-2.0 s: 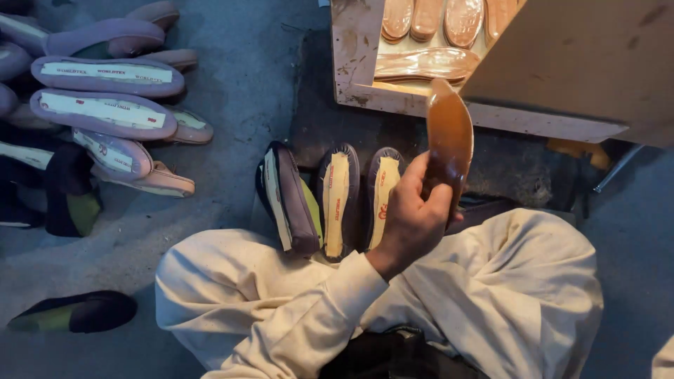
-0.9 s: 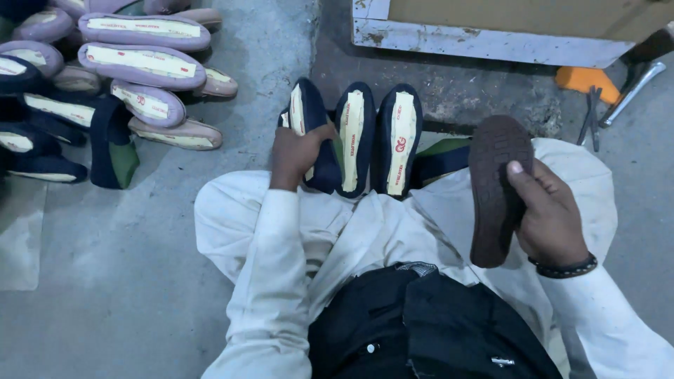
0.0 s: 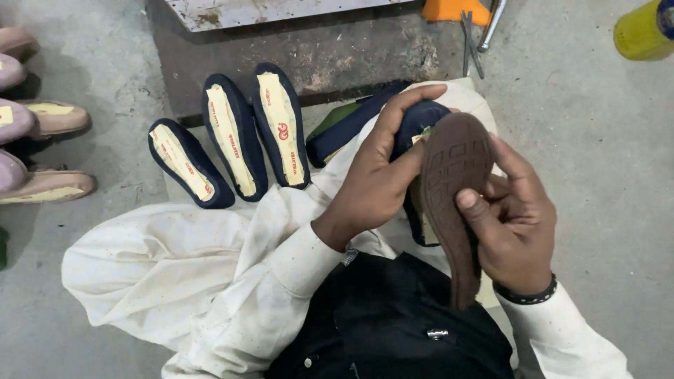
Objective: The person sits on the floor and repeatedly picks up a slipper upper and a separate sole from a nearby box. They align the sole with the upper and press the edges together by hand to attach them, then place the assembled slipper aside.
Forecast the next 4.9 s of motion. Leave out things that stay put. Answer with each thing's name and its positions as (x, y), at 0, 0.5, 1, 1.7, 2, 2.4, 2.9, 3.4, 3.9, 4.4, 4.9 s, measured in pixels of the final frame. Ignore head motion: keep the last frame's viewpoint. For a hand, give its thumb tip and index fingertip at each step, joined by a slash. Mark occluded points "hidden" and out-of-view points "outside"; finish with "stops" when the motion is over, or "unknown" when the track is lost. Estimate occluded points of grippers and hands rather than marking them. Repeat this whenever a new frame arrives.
brown rubber sole: (457, 205) (452, 208) (456, 217) (445, 220) (428, 185) (492, 204) (453, 196) (442, 195) (444, 198) (440, 220) (408, 207)
navy slipper upper: (419, 168) (417, 185) (421, 181) (417, 173) (418, 179) (456, 183) (443, 177) (434, 176) (436, 178) (447, 176) (447, 204)
left hand: (436, 136)/(443, 90) (405, 126)/(454, 103) (452, 146)/(459, 117) (458, 156)/(449, 118) (389, 129)/(381, 109) (418, 254)/(410, 189) (409, 255)/(405, 190) (407, 255)/(404, 189) (402, 263)/(403, 174) (452, 200)/(441, 134) (401, 115)/(434, 105)
right hand: (461, 196)/(491, 138) (458, 195)/(483, 140) (460, 200)/(483, 144) (449, 205)/(471, 148) (472, 220)/(487, 153) (535, 177)/(583, 136) (489, 162)/(516, 139) (473, 157)/(502, 143) (478, 158)/(495, 143) (452, 204)/(463, 202) (484, 129)/(442, 104)

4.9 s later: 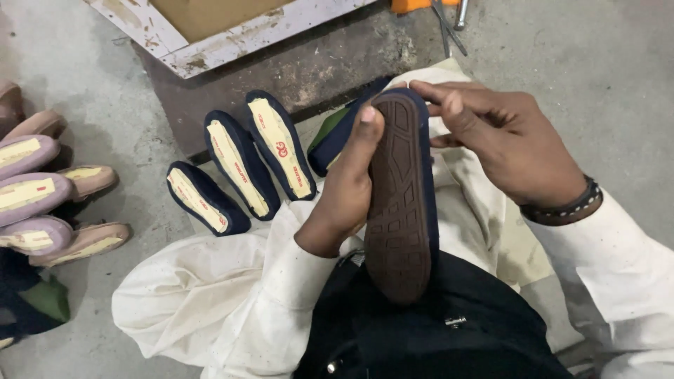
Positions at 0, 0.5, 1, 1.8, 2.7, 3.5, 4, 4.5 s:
brown rubber sole: (398, 195) (393, 228) (417, 212) (420, 204) (416, 202) (452, 193) (398, 208) (396, 211)
navy slipper upper: (427, 184) (417, 215) (438, 200) (435, 191) (435, 196) (429, 187) (415, 200) (410, 200)
left hand: (370, 111)/(406, 95) (402, 179)/(388, 152) (411, 184)/(405, 171) (429, 150)/(402, 166) (434, 206)/(418, 178) (449, 277)/(426, 169) (406, 225)/(383, 140) (416, 223)/(380, 159)
right hand: (445, 107)/(409, 92) (403, 163)/(391, 131) (423, 234)/(435, 189) (427, 185)/(439, 176) (423, 273)/(456, 195) (523, 214)/(532, 149) (438, 270)/(444, 226) (415, 236)/(438, 234)

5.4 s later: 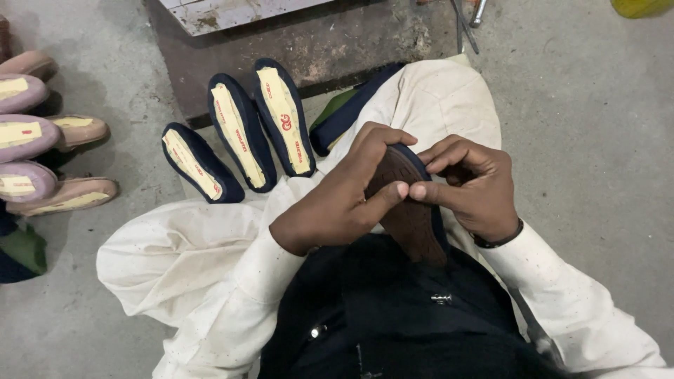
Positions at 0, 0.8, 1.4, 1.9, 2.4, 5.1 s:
brown rubber sole: (409, 208) (431, 219) (370, 160) (335, 211) outside hidden
navy slipper upper: (430, 200) (434, 201) (406, 152) (334, 149) (54, 272) hidden
left hand: (407, 185)/(415, 141) (413, 132)/(412, 170) (326, 72)/(307, 119) (322, 173)/(320, 120) (8, 348)/outside outside
right hand: (410, 190)/(430, 174) (436, 98)/(441, 153) (391, 240)/(396, 165) (343, 153)/(326, 134) outside unknown

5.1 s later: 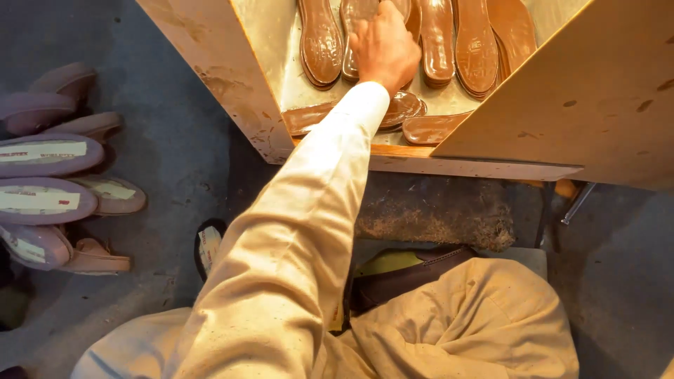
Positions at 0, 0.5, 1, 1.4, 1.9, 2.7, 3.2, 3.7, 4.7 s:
brown rubber sole: (361, 37) (348, 334) outside outside outside outside outside outside outside
navy slipper upper: (329, 237) (329, 237) (337, 233) (391, 335) outside outside outside (445, 348) outside
left hand: (397, 25)/(394, 16) (346, 342)/(337, 284) (355, 289)/(306, 245) outside/(334, 337) outside outside outside outside outside

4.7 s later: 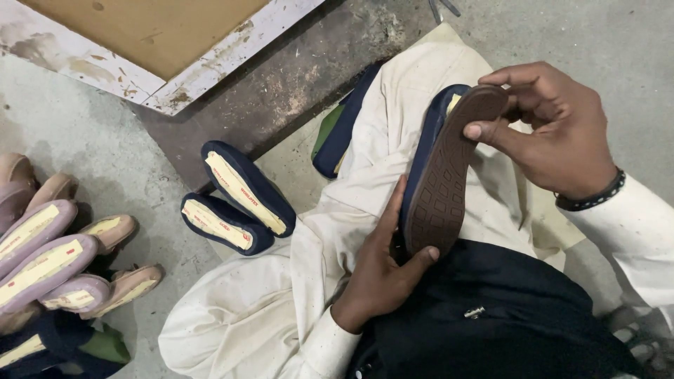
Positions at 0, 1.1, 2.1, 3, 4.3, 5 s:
brown rubber sole: (448, 174) (426, 197) (409, 202) (427, 191) (410, 190) (405, 197)
navy slipper upper: (424, 158) (417, 145) (441, 186) (448, 175) (431, 175) (424, 183)
left hand: (435, 247)/(400, 175) (446, 200)/(400, 116) (368, 129)/(391, 85) (423, 148)/(385, 128) (379, 120)/(378, 127) (417, 199)/(404, 182)
right hand: (468, 129)/(485, 83) (440, 183)/(457, 152) (438, 122)/(415, 89) (436, 207)/(449, 183) (400, 122)/(408, 116) (438, 278)/(438, 186)

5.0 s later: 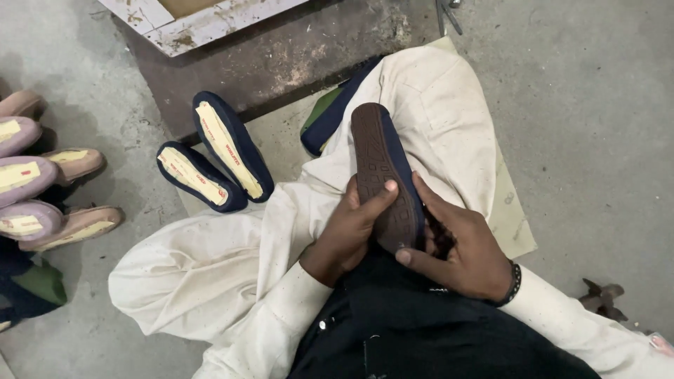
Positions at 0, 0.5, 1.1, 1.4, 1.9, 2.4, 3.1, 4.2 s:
brown rubber sole: (384, 179) (396, 174) (378, 194) (383, 190) (388, 194) (406, 215) (387, 187) (304, 233)
navy slipper upper: (403, 168) (413, 157) (392, 179) (402, 181) (392, 164) (398, 167) (403, 154) (271, 204)
left hand: (395, 182)/(386, 167) (435, 187)/(400, 172) (362, 171)/(354, 126) (386, 191)/(368, 133) (387, 178)/(374, 131) (381, 146)/(398, 154) (302, 92)/(340, 140) (286, 210)/(273, 176)
right hand: (399, 254)/(415, 173) (426, 209)/(426, 176) (422, 248)/(422, 191) (417, 233)/(419, 201) (391, 195)/(403, 159) (392, 173)/(414, 166) (396, 182)/(390, 139) (273, 190)/(261, 175)

